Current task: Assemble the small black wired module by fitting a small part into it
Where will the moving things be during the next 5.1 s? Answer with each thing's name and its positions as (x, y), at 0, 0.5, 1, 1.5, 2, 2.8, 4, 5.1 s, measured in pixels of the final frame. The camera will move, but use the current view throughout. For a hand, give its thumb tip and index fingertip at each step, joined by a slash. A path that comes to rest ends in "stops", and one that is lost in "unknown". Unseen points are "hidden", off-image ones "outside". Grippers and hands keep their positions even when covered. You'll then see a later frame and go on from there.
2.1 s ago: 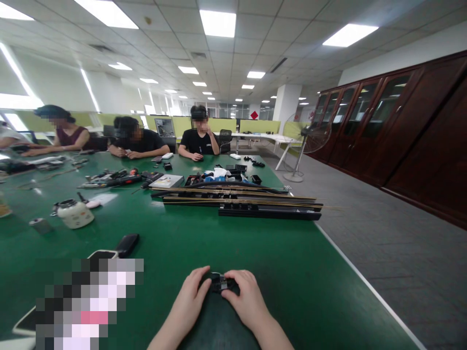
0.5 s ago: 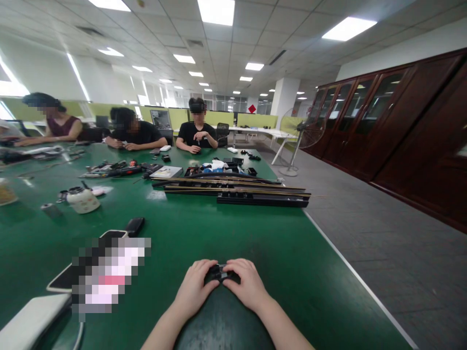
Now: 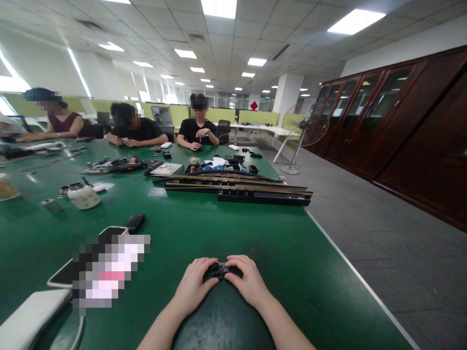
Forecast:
small gray metal part: (225, 267) (236, 259) (242, 254) (245, 253) (247, 251) (226, 267) (222, 266) (221, 268)
right hand: (227, 276)/(225, 267) (235, 264)/(235, 258) (242, 257)/(242, 249) (247, 253)/(245, 248) (248, 254)/(249, 247) (228, 275)/(225, 266) (230, 277)/(227, 260) (233, 274)/(228, 262)

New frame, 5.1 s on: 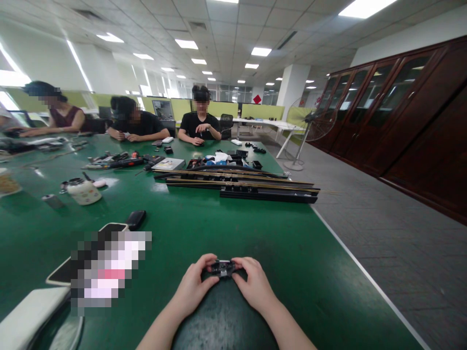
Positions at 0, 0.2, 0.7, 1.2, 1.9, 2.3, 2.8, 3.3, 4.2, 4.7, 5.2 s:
small gray metal part: (224, 268) (224, 270) (224, 269) (227, 271) (228, 267) (239, 257) (246, 252) (247, 252) (236, 261) (225, 270) (225, 270)
right hand: (237, 274)/(231, 262) (237, 274)/(230, 263) (239, 271)/(231, 258) (230, 284)/(225, 273) (235, 271)/(232, 263) (240, 263)/(240, 255) (248, 255)/(247, 248) (249, 255)/(248, 248) (238, 265)/(237, 257) (227, 281)/(221, 271) (227, 283)/(222, 270)

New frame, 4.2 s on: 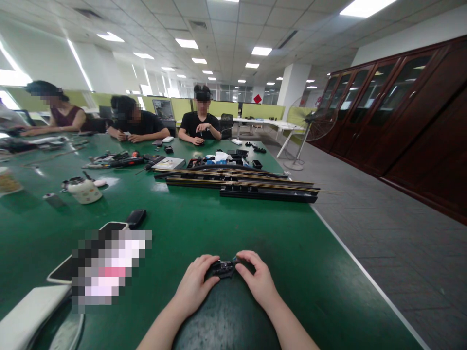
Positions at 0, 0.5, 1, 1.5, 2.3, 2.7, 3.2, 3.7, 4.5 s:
small gray metal part: (236, 260) (225, 269) (225, 269) (223, 266) (222, 265) (222, 265) (222, 265) (222, 263) (225, 269)
left hand: (216, 277)/(221, 260) (215, 278)/(220, 261) (215, 277)/(220, 260) (213, 274)/(218, 257) (213, 273)/(216, 255) (212, 273)/(214, 253) (212, 274)/(215, 256) (213, 272)/(215, 255) (216, 279)/(217, 259)
right hand: (238, 264)/(237, 256) (227, 279)/(221, 270) (227, 282)/(222, 269) (232, 277)/(230, 257) (236, 269)/(230, 263) (236, 270)/(230, 263) (236, 270)/(230, 264) (237, 269)/(230, 263) (229, 282)/(225, 269)

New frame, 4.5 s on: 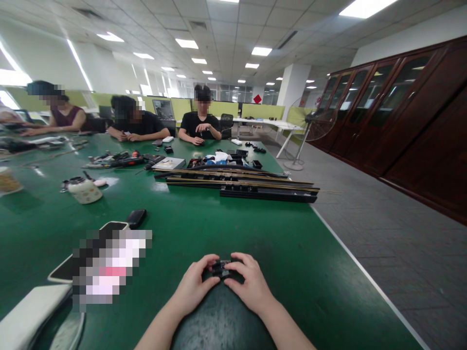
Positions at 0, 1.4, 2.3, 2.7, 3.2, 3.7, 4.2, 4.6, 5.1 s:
small gray metal part: (225, 268) (241, 255) (248, 250) (248, 250) (239, 256) (226, 268) (225, 269) (225, 268) (222, 263)
right hand: (229, 281)/(225, 268) (241, 261)/(242, 253) (247, 255)/(249, 249) (248, 255)/(250, 248) (241, 262)/(240, 253) (229, 277)/(224, 267) (227, 281)/(222, 270) (227, 281)/(223, 269) (234, 273)/(233, 252)

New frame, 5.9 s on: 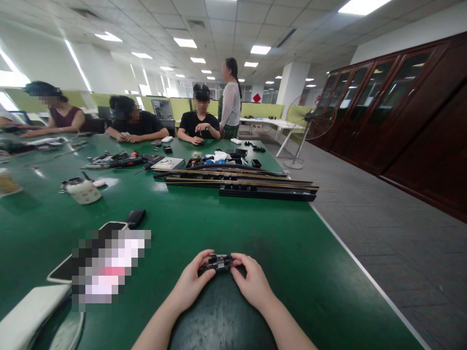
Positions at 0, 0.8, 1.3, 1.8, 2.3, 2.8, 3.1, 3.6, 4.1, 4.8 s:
right hand: (235, 269)/(230, 256) (235, 268)/(230, 257) (236, 267)/(230, 256) (235, 268)/(230, 257) (235, 268)/(230, 257) (235, 268)/(230, 257) (235, 268)/(230, 257) (236, 267)/(230, 256) (238, 266)/(231, 256) (227, 280)/(223, 271)

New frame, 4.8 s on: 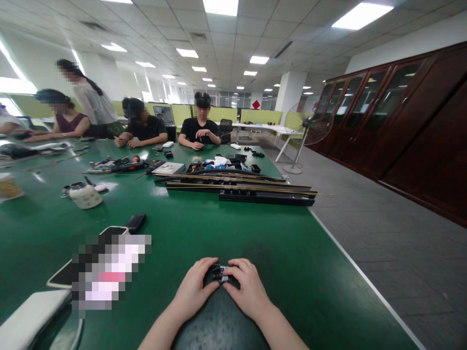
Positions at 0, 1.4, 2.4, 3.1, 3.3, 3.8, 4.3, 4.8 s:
small gray metal part: (225, 273) (234, 264) (245, 256) (254, 251) (257, 250) (259, 248) (250, 252) (227, 271)
right hand: (226, 285)/(222, 276) (236, 268)/(236, 260) (245, 259)/(248, 255) (257, 252)/(257, 248) (261, 251)/(259, 247) (263, 251)/(261, 247) (252, 255)/(251, 251) (228, 281)/(223, 272)

